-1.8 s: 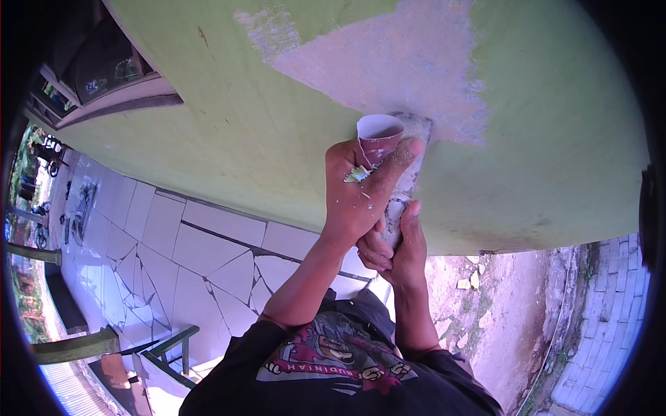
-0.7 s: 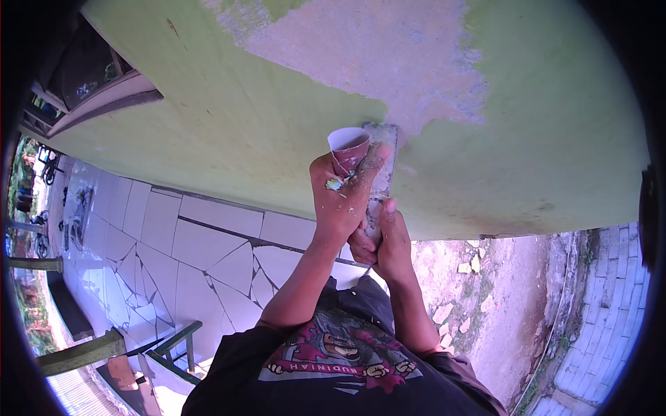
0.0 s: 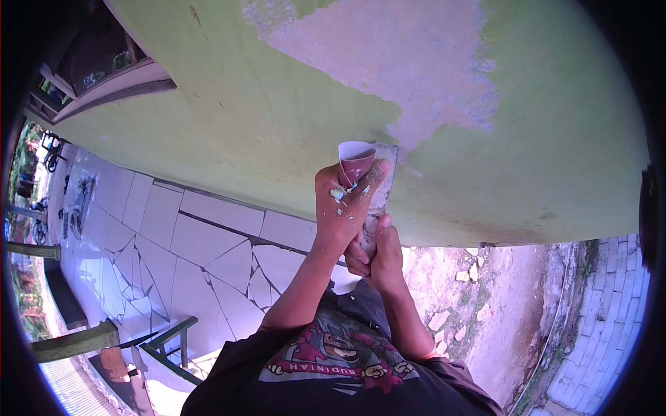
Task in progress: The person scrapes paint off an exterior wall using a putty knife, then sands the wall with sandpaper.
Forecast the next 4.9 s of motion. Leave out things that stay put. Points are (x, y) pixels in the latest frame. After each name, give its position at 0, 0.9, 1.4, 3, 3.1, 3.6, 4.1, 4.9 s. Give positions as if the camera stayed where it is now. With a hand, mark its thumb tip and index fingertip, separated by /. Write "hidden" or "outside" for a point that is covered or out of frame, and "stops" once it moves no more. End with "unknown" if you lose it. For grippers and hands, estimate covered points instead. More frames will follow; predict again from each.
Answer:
metal putty knife: (377, 204) (378, 205) (382, 199) (379, 184) (380, 187) (373, 195) (392, 173) (371, 193)
rolled red-brown sandpaper: (356, 162) (356, 175) (355, 170) (353, 148) (354, 151) (352, 161) (364, 125) (348, 161)
left hand: (381, 168)/(367, 192) (380, 176)/(372, 174) (379, 173)/(366, 176) (380, 164)/(368, 149) (381, 164)/(369, 151) (379, 155)/(351, 156) (392, 144)/(341, 132) (374, 163)/(357, 166)
right hand: (390, 213)/(358, 241) (385, 215)/(360, 239) (390, 209)/(364, 237) (387, 198)/(358, 226) (387, 201)/(358, 228) (381, 205)/(354, 232) (399, 187)/(365, 217) (380, 206)/(352, 233)

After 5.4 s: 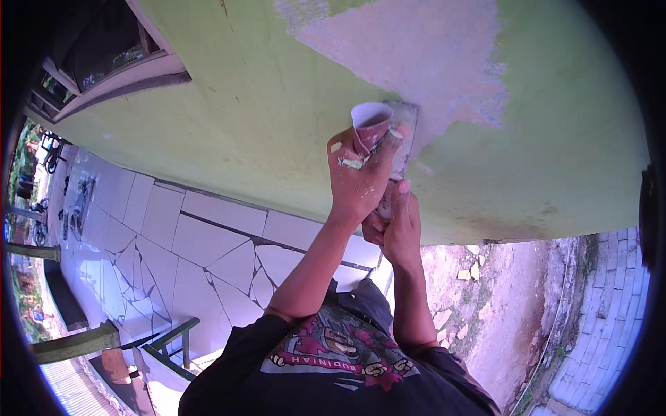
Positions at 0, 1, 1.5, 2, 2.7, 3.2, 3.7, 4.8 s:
metal putty knife: (398, 168) (383, 180) (399, 157) (382, 177) (381, 195) (389, 190) (385, 196) (385, 178)
rolled red-brown sandpaper: (371, 125) (361, 141) (375, 100) (358, 141) (361, 165) (361, 162) (358, 167) (354, 142)
left hand: (398, 140)/(382, 148) (387, 149)/(374, 157) (405, 119)/(389, 138) (383, 144)/(369, 156) (381, 165)/(358, 194) (381, 163)/(373, 173) (379, 166)/(375, 168) (381, 143)/(375, 149)
right hand: (406, 180)/(374, 209) (393, 193)/(364, 223) (416, 168)/(372, 198) (391, 189)/(363, 217) (388, 205)/(361, 230) (397, 201)/(375, 227) (393, 207)/(371, 227) (393, 188)/(362, 213)

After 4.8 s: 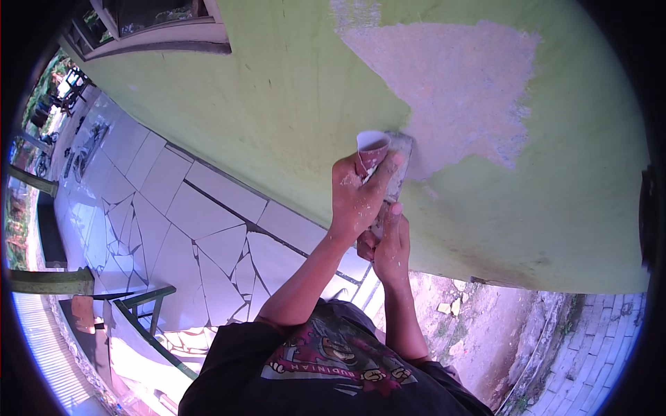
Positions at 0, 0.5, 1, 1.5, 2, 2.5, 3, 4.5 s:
metal putty knife: (393, 191) (394, 189) (385, 193) (383, 192) (383, 200) (383, 188) (387, 177) (393, 200)
rolled red-brown sandpaper: (373, 150) (373, 146) (369, 142) (367, 150) (366, 164) (362, 147) (361, 133) (367, 164)
left hand: (398, 156)/(391, 161) (399, 155)/(391, 155) (393, 154)/(386, 163) (392, 155)/(384, 158) (388, 170)/(380, 167) (385, 152)/(377, 151) (391, 143)/(382, 148) (388, 170)/(383, 178)
right hand: (399, 203)/(363, 220) (402, 196)/(369, 217) (390, 206)/(358, 229) (389, 201)/(358, 225) (390, 211)/(362, 232) (388, 199)/(359, 222) (394, 188)/(363, 212) (395, 208)/(372, 229)

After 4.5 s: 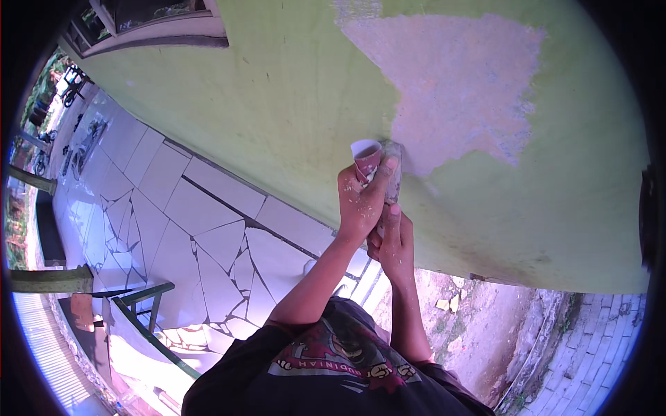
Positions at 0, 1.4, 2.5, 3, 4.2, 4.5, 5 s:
metal putty knife: (392, 193) (384, 168) (411, 222) (401, 211) (390, 198) (381, 193) (385, 191)
rolled red-brown sandpaper: (366, 157) (364, 118) (385, 192) (370, 179) (365, 164) (355, 156) (361, 153)
left hand: (387, 163)/(382, 171) (393, 129)/(386, 136) (409, 193)/(406, 209) (396, 183)/(397, 198) (386, 167)/(379, 174) (381, 156)/(376, 163) (380, 157)/(370, 169)
right hand: (395, 201)/(372, 223) (397, 184)/(360, 210) (429, 233)/(402, 248) (418, 222)/(394, 241) (406, 208)/(377, 230) (397, 205)/(367, 226) (400, 200)/(370, 219)

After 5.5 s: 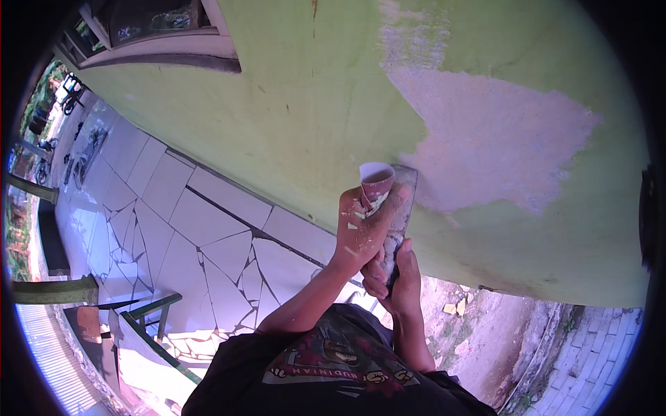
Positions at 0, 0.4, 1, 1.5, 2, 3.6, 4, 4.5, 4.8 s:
metal putty knife: (398, 225) (395, 227) (403, 194) (400, 204) (405, 203) (419, 240) (423, 241) (416, 233) (407, 231)
rolled red-brown sandpaper: (377, 182) (379, 183) (379, 132) (383, 149) (385, 145) (391, 218) (397, 219) (385, 209) (377, 207)
left hand: (403, 190)/(392, 185) (401, 183)/(389, 169) (417, 149)/(404, 151) (409, 157)/(393, 154) (415, 160)/(391, 159) (411, 218)/(415, 230) (420, 221)/(420, 235) (414, 217)/(415, 229) (402, 212)/(408, 227)
right hand: (412, 237)/(379, 257) (410, 241)/(373, 258) (421, 215)/(376, 238) (415, 217)/(375, 238) (424, 219)/(379, 241) (430, 248)/(413, 268) (435, 252)/(418, 272) (427, 244)/(412, 265) (419, 245)/(403, 265)

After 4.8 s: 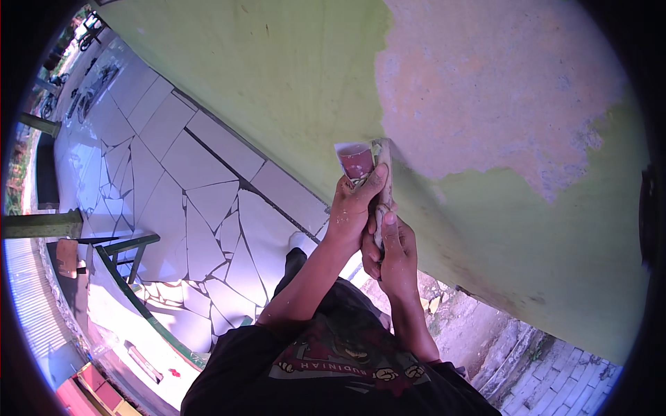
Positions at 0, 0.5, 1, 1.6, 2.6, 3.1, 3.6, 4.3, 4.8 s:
metal putty knife: (384, 196) (378, 195) (383, 193) (378, 188) (367, 180) (371, 168) (364, 179) (370, 160) (358, 158)
rolled red-brown sandpaper: (355, 161) (351, 156) (361, 156) (360, 150) (347, 138) (351, 121) (347, 140) (352, 112) (344, 110)
left hand: (381, 172)/(386, 192) (381, 169)/(377, 182) (385, 159)/(374, 174) (383, 164)/(354, 173) (377, 148)/(361, 169) (383, 133)/(368, 153) (373, 147)/(362, 159) (378, 143)/(364, 146) (374, 123)/(353, 136)
right hand: (394, 214)/(373, 235) (390, 209)/(363, 230) (393, 203)/(361, 222) (391, 209)/(354, 223) (384, 199)/(343, 213) (392, 186)/(345, 199) (380, 197)/(337, 208) (385, 179)/(333, 192) (378, 176)/(324, 187)

